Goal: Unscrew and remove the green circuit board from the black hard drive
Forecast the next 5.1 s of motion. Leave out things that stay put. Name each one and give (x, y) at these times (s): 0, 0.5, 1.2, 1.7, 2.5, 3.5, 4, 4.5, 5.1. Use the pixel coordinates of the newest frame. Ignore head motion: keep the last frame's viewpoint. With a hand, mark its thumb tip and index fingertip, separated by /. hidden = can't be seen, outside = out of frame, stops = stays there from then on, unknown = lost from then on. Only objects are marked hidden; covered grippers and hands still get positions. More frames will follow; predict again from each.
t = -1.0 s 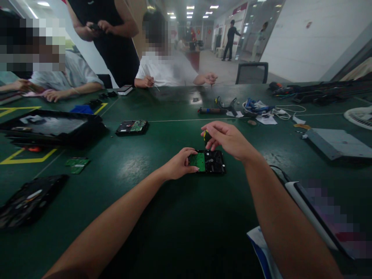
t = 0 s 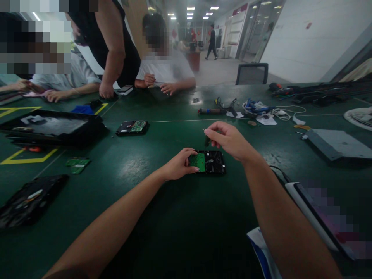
right hand: (205, 130)/(207, 134) (207, 128)/(201, 132) (206, 127)/(200, 129) (204, 131)/(202, 137) (206, 128)/(202, 134) (207, 128)/(203, 132) (208, 129)/(206, 136) (205, 130)/(203, 137) (202, 135)/(202, 135)

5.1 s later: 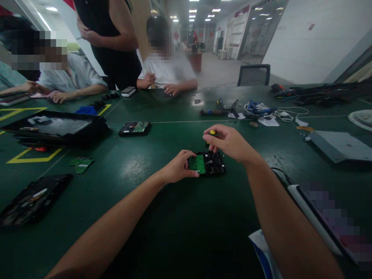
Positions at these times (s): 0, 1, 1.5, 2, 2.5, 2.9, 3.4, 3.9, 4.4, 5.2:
yellow and black screwdriver: (209, 143) (231, 126) (229, 127) (217, 136) (210, 141) stops
black hard drive with green circuit board: (206, 164) (195, 161) (206, 159) (206, 164) stops
left hand: (199, 175)/(198, 156) (187, 172)/(187, 154) (198, 169)/(198, 151) (196, 178)/(196, 157) (197, 172)/(197, 156) (198, 173)/(197, 157) (199, 174)/(197, 157) (199, 174)/(198, 155) (199, 173)/(198, 160) (199, 174)/(196, 157)
right hand: (204, 137)/(204, 136) (230, 116)/(232, 116) (229, 116)/(231, 115) (213, 128)/(214, 126) (206, 134)/(206, 131) stops

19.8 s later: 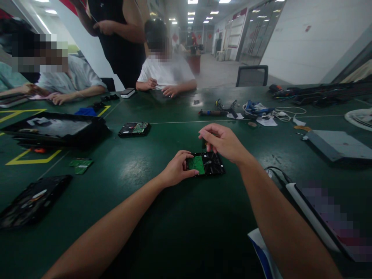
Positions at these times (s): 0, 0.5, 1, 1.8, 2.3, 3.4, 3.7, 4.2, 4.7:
yellow and black screwdriver: (204, 144) (203, 144) (205, 144) (201, 143) (199, 145) (213, 141) (213, 141) (210, 141) (207, 144)
left hand: (198, 173)/(195, 157) (198, 173)/(195, 157) (198, 173)/(195, 157) (197, 173)/(195, 156) (197, 173)/(198, 158) (196, 175)/(200, 163) stops
right hand: (201, 132)/(200, 135) (201, 132)/(204, 136) (202, 133)/(203, 136) (195, 133)/(197, 135) (193, 135)/(195, 137) (207, 144)/(210, 130) (208, 145)/(209, 129) (209, 148)/(211, 129) (206, 148)/(207, 130)

